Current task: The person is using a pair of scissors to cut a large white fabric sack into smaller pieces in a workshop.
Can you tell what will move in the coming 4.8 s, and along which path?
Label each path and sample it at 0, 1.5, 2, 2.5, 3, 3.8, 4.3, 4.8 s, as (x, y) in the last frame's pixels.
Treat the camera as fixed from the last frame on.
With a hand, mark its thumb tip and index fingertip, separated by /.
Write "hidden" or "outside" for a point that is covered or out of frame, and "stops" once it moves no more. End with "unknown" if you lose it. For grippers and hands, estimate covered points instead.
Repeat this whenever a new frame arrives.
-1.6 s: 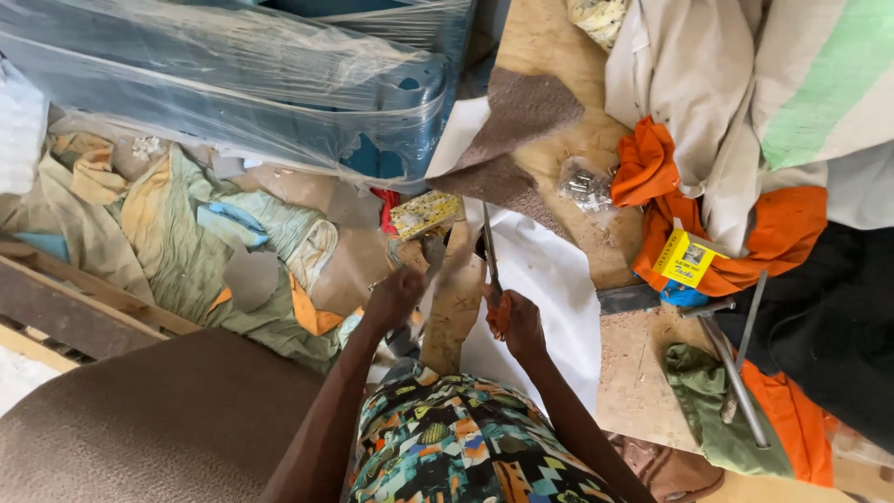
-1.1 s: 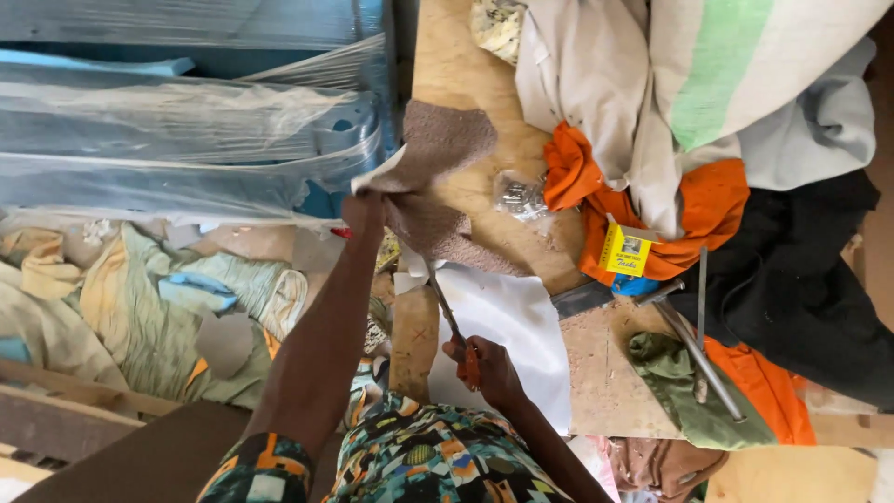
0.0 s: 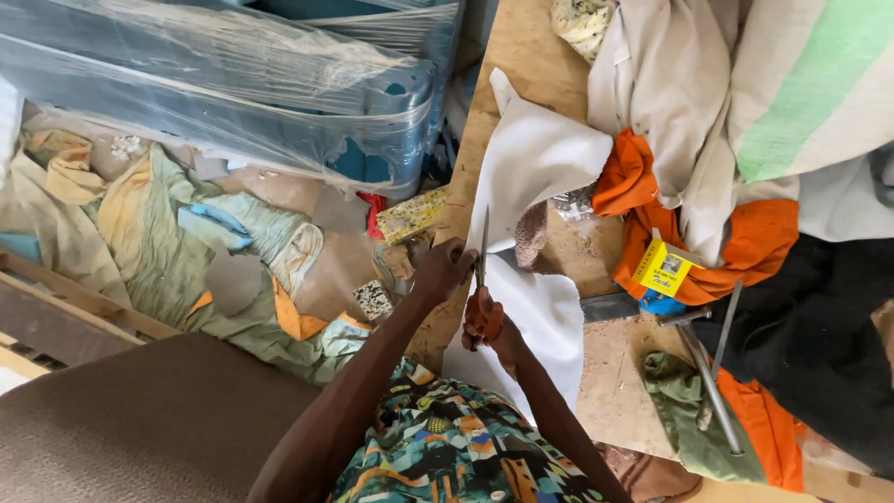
scissors with orange handles: (482, 284) (485, 275) (492, 276) (483, 277) (484, 265) (485, 270) (495, 307) (517, 287)
brown fabric scrap with white backing: (531, 165) (521, 180) (526, 182) (522, 188) (521, 187) (513, 195) (508, 207) (540, 177)
long narrow fabric strip: hidden (456, 275) (453, 281) (443, 291) (439, 301) (430, 305) (464, 230) hidden
left hand: (471, 249)/(469, 260) (441, 310)/(435, 321) (433, 337)/(419, 342) (419, 355)/(403, 357) (413, 377)/(395, 378) (385, 391)/(369, 388) (468, 193)/(463, 204) (497, 192)/(483, 199)
right hand: (481, 287)/(465, 320) (483, 277)/(477, 309) (484, 276)/(481, 305) (475, 279)/(475, 307) (480, 268)/(476, 300) (477, 269)/(489, 307) (502, 318)/(495, 348) (524, 297)/(506, 326)

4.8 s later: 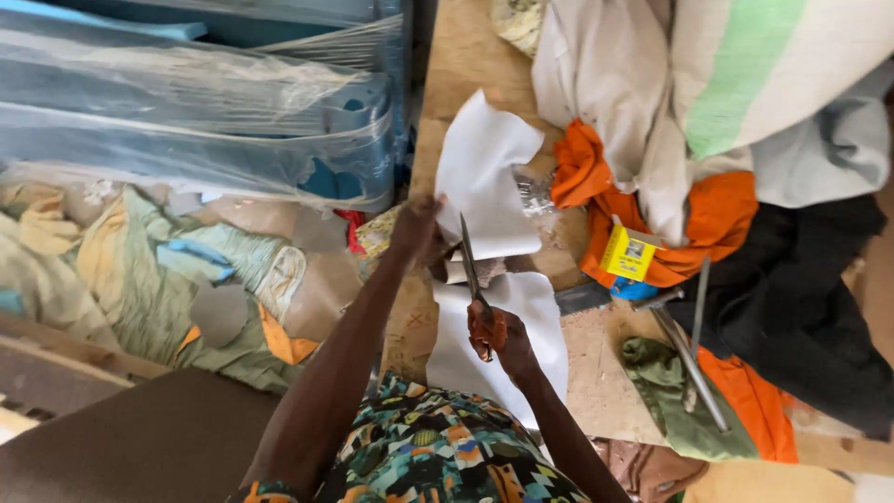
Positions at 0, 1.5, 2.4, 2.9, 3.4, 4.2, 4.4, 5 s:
scissors with orange handles: (476, 293) (441, 279) (428, 297) (420, 298) (422, 314) (431, 309) (431, 318) (423, 298)
brown fabric scrap with white backing: (486, 182) (416, 234) (417, 244) (394, 250) (393, 256) (393, 266) (394, 263) (388, 266)
long narrow fabric strip: hidden (422, 260) hidden hidden hidden hidden hidden (375, 245)
left hand: (451, 200)/(441, 208) (425, 285)/(421, 299) (395, 250)/(402, 267) (393, 262)/(401, 282) (400, 273)/(409, 283) (376, 241)/(381, 259) (370, 234)/(375, 233) (365, 236)/(367, 243)
right hand: (484, 302)/(471, 333) (438, 274)/(445, 308) (425, 302)/(435, 335) (416, 300)/(433, 334) (422, 315)/(424, 351) (430, 329)/(447, 345) (424, 330)/(437, 355) (420, 317)/(433, 332)

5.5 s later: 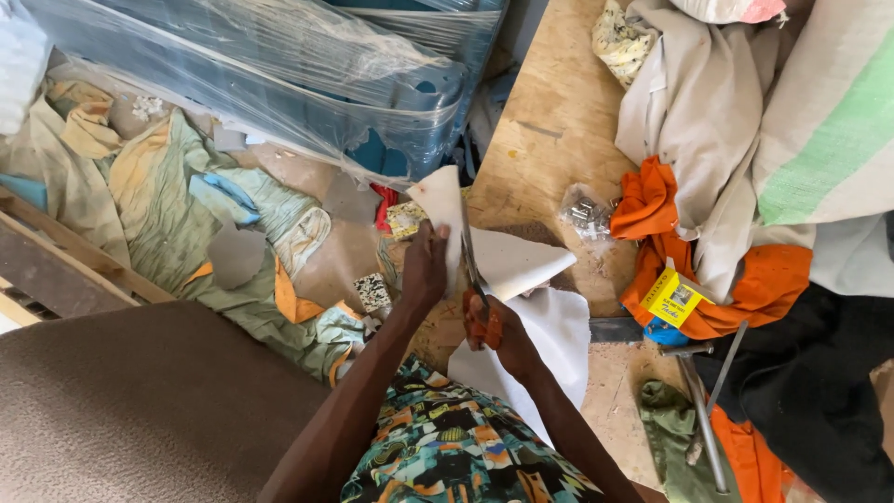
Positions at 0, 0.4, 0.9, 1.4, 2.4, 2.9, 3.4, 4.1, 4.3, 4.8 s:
scissors with orange handles: (475, 282) (481, 274) (493, 266) (497, 257) (497, 250) (518, 248) (518, 254) (523, 301) (496, 335) (379, 343)
brown fabric scrap with white backing: (510, 261) (515, 267) (536, 279) stops
long narrow fabric strip: (444, 217) (457, 223) (449, 227) (449, 220) (457, 221) (476, 236) (478, 242) (368, 260) (315, 266) (108, 357)
left hand: (445, 227)/(442, 234) (459, 237)/(460, 247) (441, 233)/(445, 242) (440, 218)/(444, 234) (459, 224)/(446, 239) (483, 248)/(467, 260) (478, 254)/(464, 267) (377, 246)/(369, 265) (298, 249)/(292, 270) outside
right hand: (473, 297)/(468, 315) (479, 286)/(476, 311) (488, 288)/(487, 300) (495, 274)/(492, 287) (497, 258)/(482, 287) (529, 261)/(501, 291) (533, 267)/(499, 294) (509, 337)/(529, 329) (481, 370)/(491, 367) (381, 376)/(394, 368)

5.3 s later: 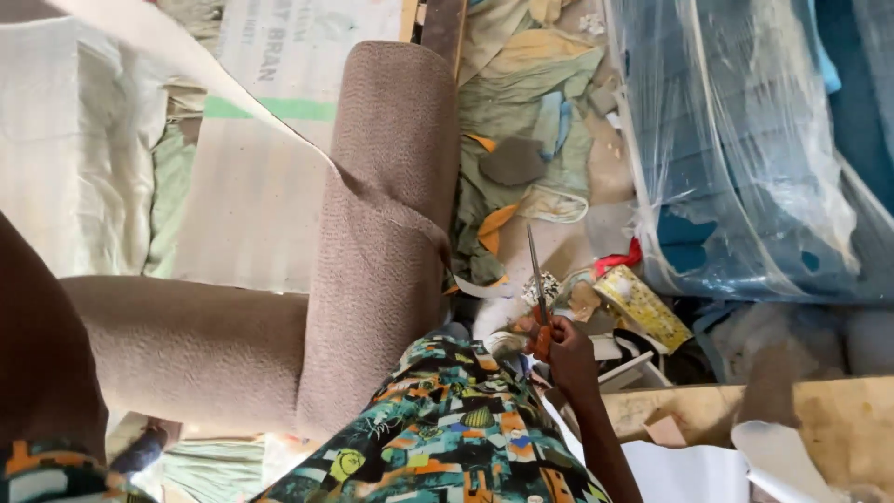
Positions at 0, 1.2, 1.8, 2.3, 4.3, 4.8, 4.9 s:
scissors with orange handles: (541, 305) outside outside outside hidden hidden hidden
long narrow fabric strip: (328, 165) (401, 189) stops
wide white fabric piece: (670, 475) outside outside outside stops
left hand: (199, 116)/(167, 111) (569, 500)/(549, 474) outside outside unknown
right hand: (523, 323)/(531, 328) outside outside outside unknown

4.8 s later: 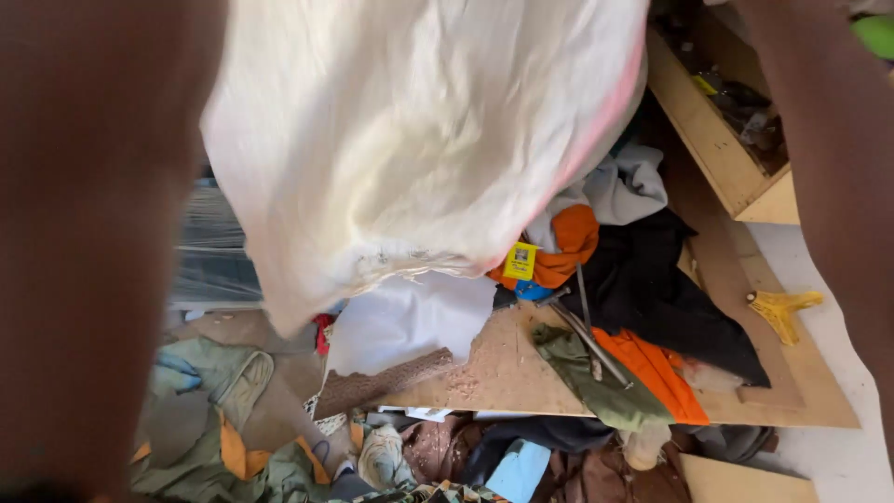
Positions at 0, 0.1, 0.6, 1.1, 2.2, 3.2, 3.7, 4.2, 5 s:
scissors with orange handles: hidden hidden (679, 340) (562, 450) outside (463, 481) (474, 481) (475, 480) (461, 455)
white sack with pink edges: hidden hidden (496, 138) (434, 257) (447, 282) (445, 292) (444, 292) (447, 298) (444, 301)

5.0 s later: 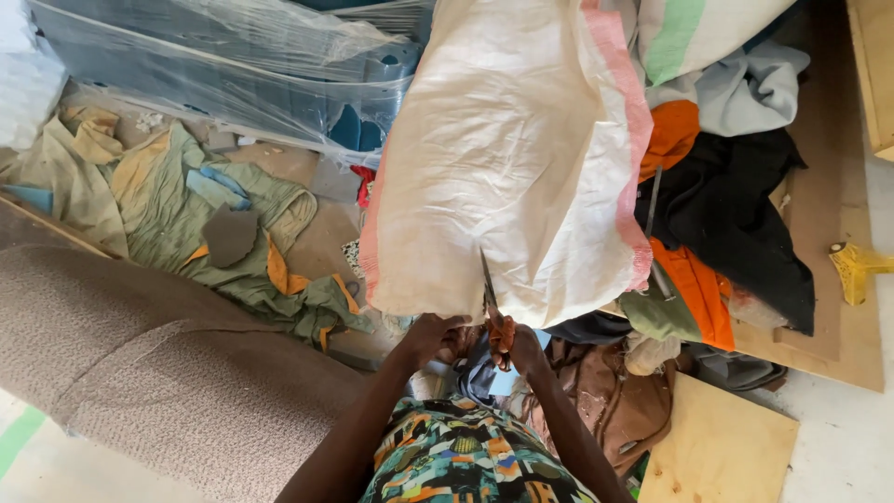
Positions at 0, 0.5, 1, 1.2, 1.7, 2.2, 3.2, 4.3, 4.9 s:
scissors with orange handles: (493, 307) (490, 342) (490, 300) (490, 295) (490, 278) (494, 270) (490, 245) (506, 294) (502, 273)
left hand: (465, 318)/(463, 336) (460, 312)/(455, 324) (454, 332)/(452, 352) (453, 341)/(450, 357) (445, 352)/(440, 369) (430, 370)/(415, 391) (393, 396)/(388, 412) (479, 258)/(477, 248) (475, 251)/(474, 249)
right hand: (502, 312)/(489, 341) (503, 388)/(492, 341) (496, 310)/(484, 337) (491, 304)/(482, 332) (494, 289)/(486, 312) (489, 274)/(495, 303) (487, 247)/(499, 276) (504, 299)/(503, 325) (500, 280)/(502, 311)

